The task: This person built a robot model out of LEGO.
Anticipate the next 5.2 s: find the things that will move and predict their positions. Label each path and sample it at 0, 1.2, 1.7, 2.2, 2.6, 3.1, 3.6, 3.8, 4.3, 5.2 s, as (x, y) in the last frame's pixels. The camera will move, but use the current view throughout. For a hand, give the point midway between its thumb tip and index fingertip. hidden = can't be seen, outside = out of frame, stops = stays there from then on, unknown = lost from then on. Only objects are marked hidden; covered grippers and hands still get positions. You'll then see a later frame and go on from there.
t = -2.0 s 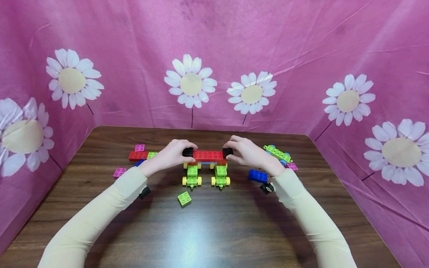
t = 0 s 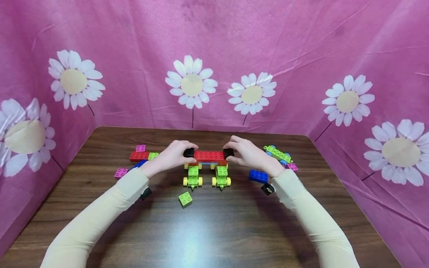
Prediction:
lime green square brick: (185, 199) (185, 199) (185, 199) (185, 199) (188, 202) (192, 192) (203, 161) (205, 153) stops
right hand: (229, 156) (229, 156) (214, 167) (191, 200) (192, 205) (196, 194) (209, 163) (211, 155) stops

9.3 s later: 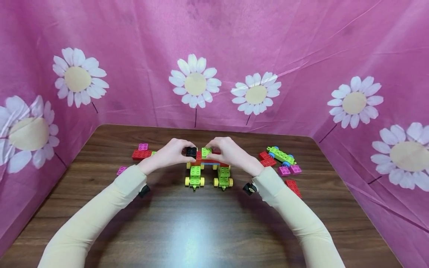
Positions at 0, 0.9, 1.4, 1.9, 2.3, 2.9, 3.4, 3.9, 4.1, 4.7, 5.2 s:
lime green square brick: hidden hidden hidden hidden (191, 150) (191, 153) (189, 151) (189, 151) (188, 151) (181, 138) (194, 134)
left hand: (199, 157) (199, 157) (202, 157) (204, 155) (190, 142) (187, 153) (184, 155) (191, 152) (189, 151) (183, 139) (199, 134)
right hand: (209, 154) (229, 156) (233, 156) stops

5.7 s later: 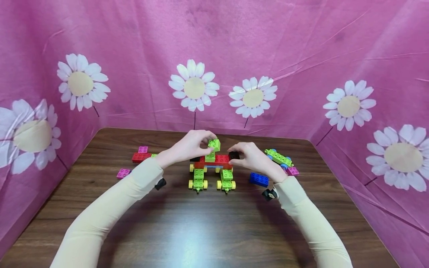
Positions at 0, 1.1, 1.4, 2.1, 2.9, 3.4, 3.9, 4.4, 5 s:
lime green square brick: (214, 145) (220, 156) stops
left hand: (219, 146) (226, 158) (226, 157) (226, 157) (222, 157) (216, 157) stops
right hand: (232, 158) (232, 158) (233, 158) (233, 158) (225, 157) stops

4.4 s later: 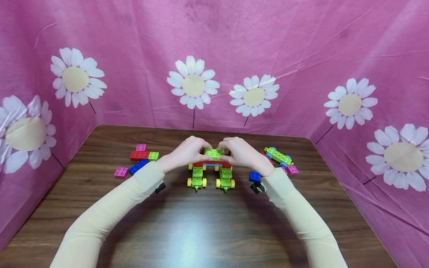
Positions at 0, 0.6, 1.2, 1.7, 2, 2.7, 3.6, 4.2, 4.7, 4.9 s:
blue rectangular brick: (139, 167) (139, 167) (139, 167) (139, 167) (139, 167) (139, 167) (141, 168) (146, 169) (160, 141) (174, 139)
left hand: (216, 155) (217, 156) (217, 155) (217, 156) (217, 156) (177, 143) (143, 172) (146, 169) (160, 143) (174, 140)

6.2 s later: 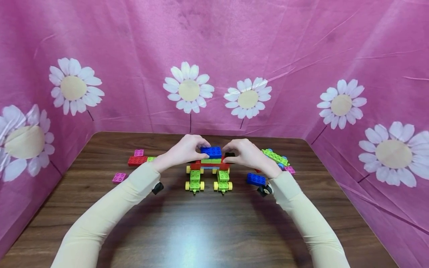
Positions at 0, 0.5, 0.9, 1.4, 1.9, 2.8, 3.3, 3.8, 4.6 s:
blue rectangular brick: (256, 179) (256, 179) (256, 179) (256, 179) (256, 179) (256, 179) (256, 179) (256, 179) (254, 159)
right hand: (226, 159) (221, 155) (220, 155) (220, 155) (220, 155) (238, 147) (254, 166) (256, 180) (255, 160)

